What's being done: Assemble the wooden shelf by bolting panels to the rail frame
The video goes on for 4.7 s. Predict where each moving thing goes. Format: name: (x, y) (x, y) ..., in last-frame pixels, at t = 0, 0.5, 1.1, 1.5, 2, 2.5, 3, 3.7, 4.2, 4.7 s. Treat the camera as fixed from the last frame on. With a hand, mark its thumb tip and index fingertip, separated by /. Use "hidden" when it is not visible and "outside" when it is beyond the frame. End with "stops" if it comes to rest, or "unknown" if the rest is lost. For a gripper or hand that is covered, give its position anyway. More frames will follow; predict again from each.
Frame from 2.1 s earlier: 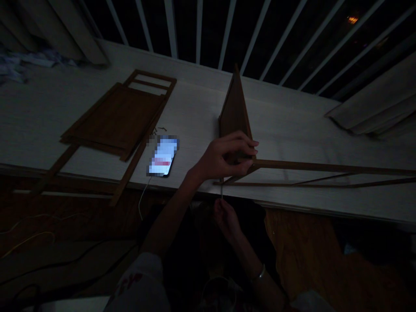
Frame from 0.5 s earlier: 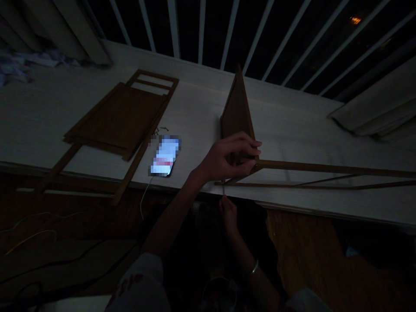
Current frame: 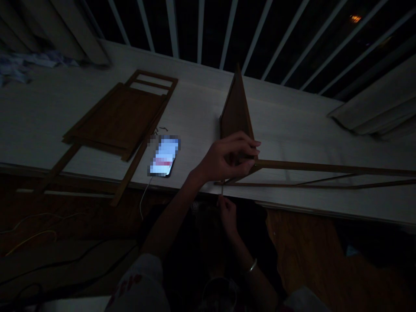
wooden rail frame with attached panel: (287, 172) (287, 172) (287, 172) (287, 173) (288, 173) (280, 171) (280, 170) (281, 161) (285, 156) (286, 155)
small metal hex key: (222, 190) (223, 190) (223, 190) (220, 196) (233, 209) (249, 175) (246, 170) (243, 164) (242, 159) (271, 186)
left hand: (254, 167)/(258, 157) (254, 166)/(258, 158) (254, 167)/(258, 158) (254, 166)/(257, 156) (253, 165)/(259, 156) (221, 144)/(228, 139) (216, 148)/(221, 142) (210, 131)/(214, 128) (209, 111)/(208, 100) (217, 184)/(215, 172)
right hand: (221, 196)/(219, 207) (223, 195)/(223, 207) (224, 195)/(223, 208) (221, 202)/(219, 215) (236, 217)/(229, 213) (254, 183)/(247, 179) (252, 176)/(244, 179) (247, 170)/(239, 170) (247, 166)/(238, 163) (278, 192)/(269, 189)

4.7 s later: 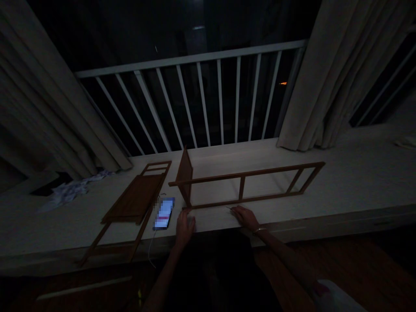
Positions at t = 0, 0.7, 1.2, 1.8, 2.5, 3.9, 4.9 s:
left hand: (193, 218)/(192, 211) (201, 234)/(203, 215) (201, 236)/(204, 215) stops
right hand: (233, 212)/(231, 212) (239, 212)/(236, 210) (239, 212)/(236, 209) (240, 211)/(237, 209) (241, 210)/(241, 209) (234, 212)/(237, 213) (236, 210)/(237, 211)

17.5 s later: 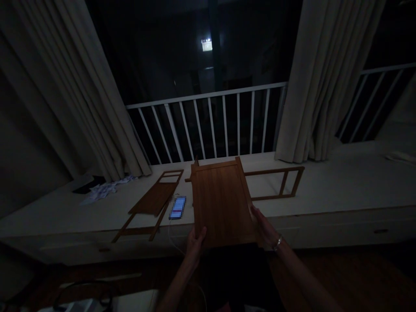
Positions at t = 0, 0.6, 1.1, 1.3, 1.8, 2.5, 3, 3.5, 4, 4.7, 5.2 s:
wooden shelf panel: (223, 204) (227, 214) (232, 218) (233, 217) (232, 216) (232, 216) (233, 216) (234, 218) (234, 218) (235, 221) (244, 220)
left hand: (205, 228)/(205, 223) (211, 237)/(210, 232) (217, 238)/(215, 235) (218, 235)/(215, 234) (218, 233)/(216, 234) (218, 231)/(215, 232) (219, 232)/(217, 233) (220, 232)/(217, 233) (219, 233)/(216, 233) (219, 235)/(217, 234) (222, 239)/(215, 232)
right hand: (256, 209)/(247, 206) (248, 227)/(246, 222) (252, 228)/(249, 225) (252, 227)/(249, 225) (251, 224)/(248, 225) (250, 224)/(247, 223) (252, 222)/(248, 222) (253, 224)/(250, 224) (253, 223)/(249, 223) (254, 228)/(250, 226) (264, 237)/(263, 237)

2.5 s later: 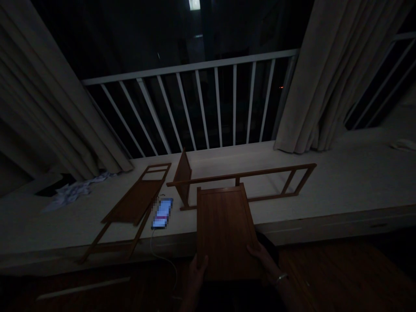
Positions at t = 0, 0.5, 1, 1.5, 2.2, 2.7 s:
wooden shelf panel: (226, 231) (227, 231) (228, 233) (228, 233) (229, 238) (242, 240)
left hand: (208, 256)/(205, 251) (209, 257)/(207, 252) (210, 257)/(208, 252) (210, 258)/(207, 252) (209, 264)/(207, 255) (214, 270)/(205, 253)
right hand: (249, 246)/(245, 239) (252, 243)/(246, 238) (253, 244)/(248, 238) (253, 244)/(247, 238) (254, 252)/(249, 243) (271, 275)/(267, 263)

